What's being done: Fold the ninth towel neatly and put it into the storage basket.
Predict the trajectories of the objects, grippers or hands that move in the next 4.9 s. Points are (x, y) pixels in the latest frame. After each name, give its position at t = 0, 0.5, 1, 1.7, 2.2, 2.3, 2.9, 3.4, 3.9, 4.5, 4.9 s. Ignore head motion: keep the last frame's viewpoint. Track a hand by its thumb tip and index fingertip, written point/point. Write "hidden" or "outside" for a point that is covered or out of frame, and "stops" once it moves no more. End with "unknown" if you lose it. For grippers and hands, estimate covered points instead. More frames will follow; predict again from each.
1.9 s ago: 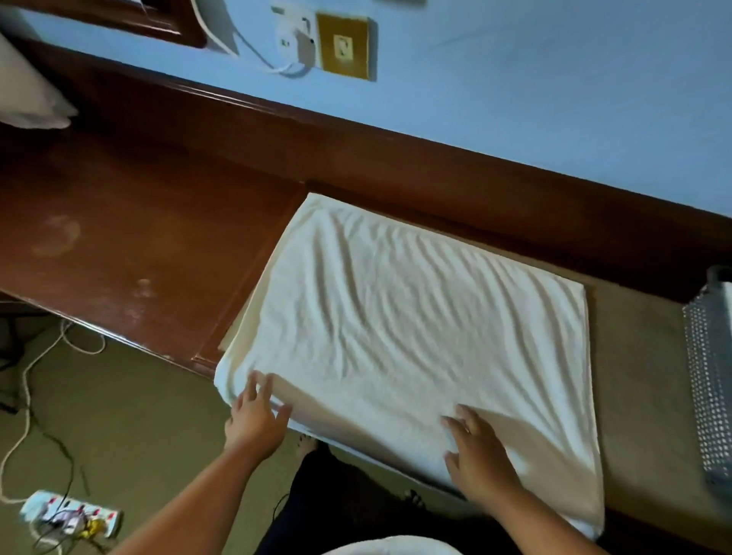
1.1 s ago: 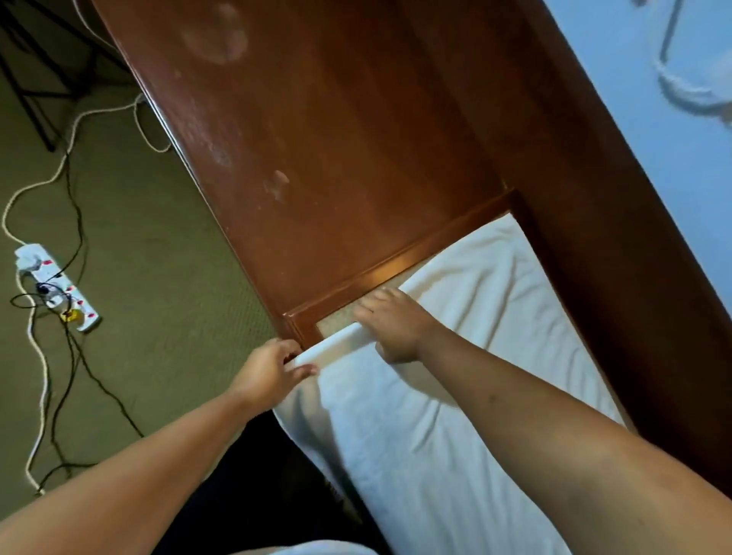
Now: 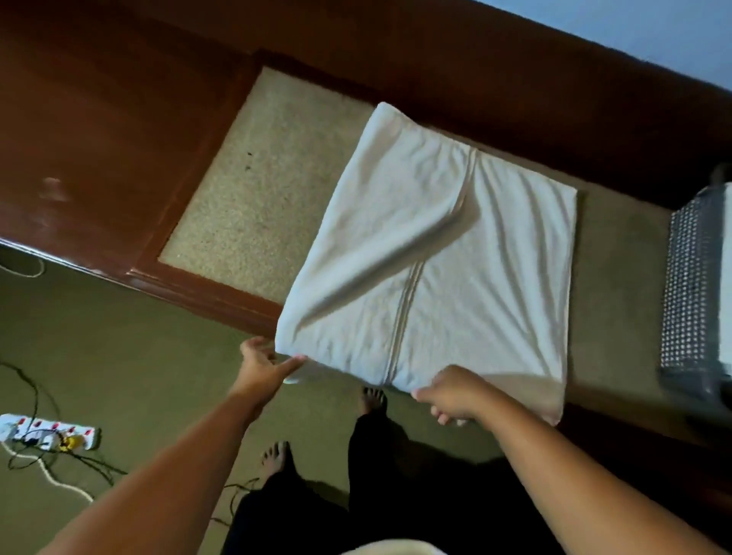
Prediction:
white towel with gold hotel lettering: (440, 269) (424, 307) (422, 329) (433, 275) (430, 277) (423, 279) (383, 261) (388, 259) (391, 244) stops
left hand: (305, 358)/(267, 341) (280, 427)/(268, 418) (263, 449)/(257, 438) (341, 353)/(334, 326) (295, 318)/(295, 310) (278, 309)/(278, 300) (257, 308)/(261, 299) (337, 321)/(332, 269) (388, 187)/(396, 180) (396, 125)/(391, 133) (347, 287)/(346, 247)
right hand: (414, 393)/(431, 405) (375, 402)/(373, 406) (371, 443)/(388, 441) (534, 389)/(571, 403) (497, 376)/(520, 366) (467, 353)/(493, 337) (324, 363)/(325, 337) (419, 315)/(418, 291) (405, 284)/(399, 252) (465, 161)/(489, 141) (419, 320)/(429, 294)

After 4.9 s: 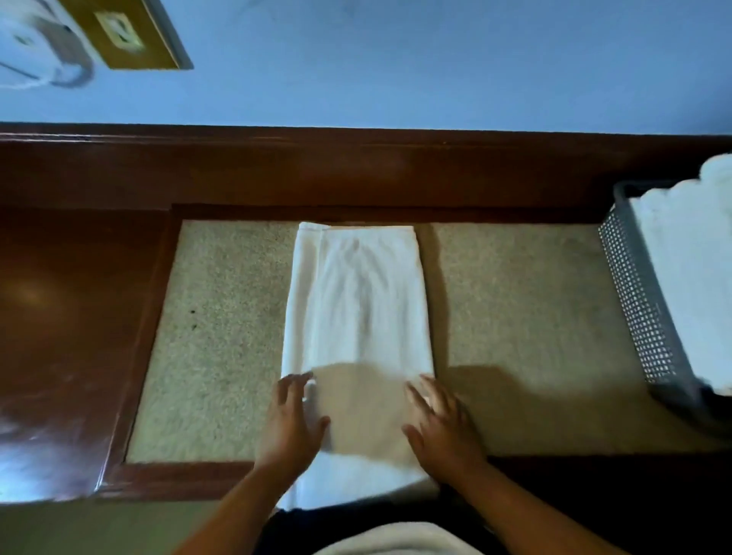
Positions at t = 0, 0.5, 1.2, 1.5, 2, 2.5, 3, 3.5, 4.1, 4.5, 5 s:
white towel with gold hotel lettering: (359, 360) (356, 371) (352, 405) (351, 375) (355, 320) (355, 312) (345, 243) (317, 362) (323, 368) (690, 345) outside
left hand: (325, 423)/(310, 382) (317, 504)/(279, 506) (287, 456)/(220, 421) (304, 376)/(312, 372) (278, 238)/(316, 268) (321, 239)/(295, 240) (286, 226)/(283, 194) (238, 469)/(232, 462) (268, 399)/(277, 392) (631, 297)/(644, 299) outside
right hand: (406, 434)/(408, 395) (389, 525)/(408, 510) (424, 429)/(443, 411) (425, 359)/(418, 352) (403, 254)/(410, 249) (398, 233)/(413, 238) (424, 204)/(433, 183) (410, 454)/(404, 455) (379, 398)/(381, 393) outside outside

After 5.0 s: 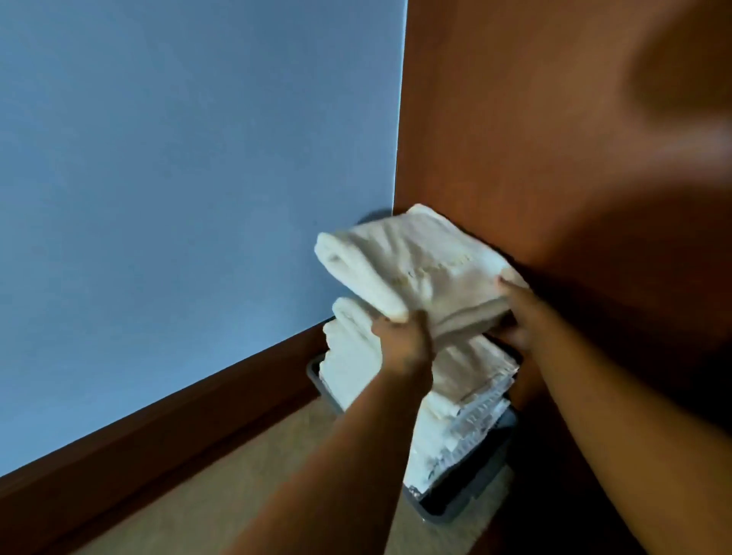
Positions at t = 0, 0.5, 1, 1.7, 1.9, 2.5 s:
white towel with gold hotel lettering: (417, 272) (422, 324) stops
left hand: (427, 315)/(412, 311) (461, 387)/(435, 385) (444, 388)/(415, 338) (428, 356)/(412, 311) (429, 372)/(419, 333) (426, 382)/(421, 346)
right hand: (486, 278)/(479, 289) (488, 353)/(495, 358) (462, 391)/(482, 356) (473, 371)/(489, 331) (470, 379)/(480, 348) (484, 406)/(475, 363)

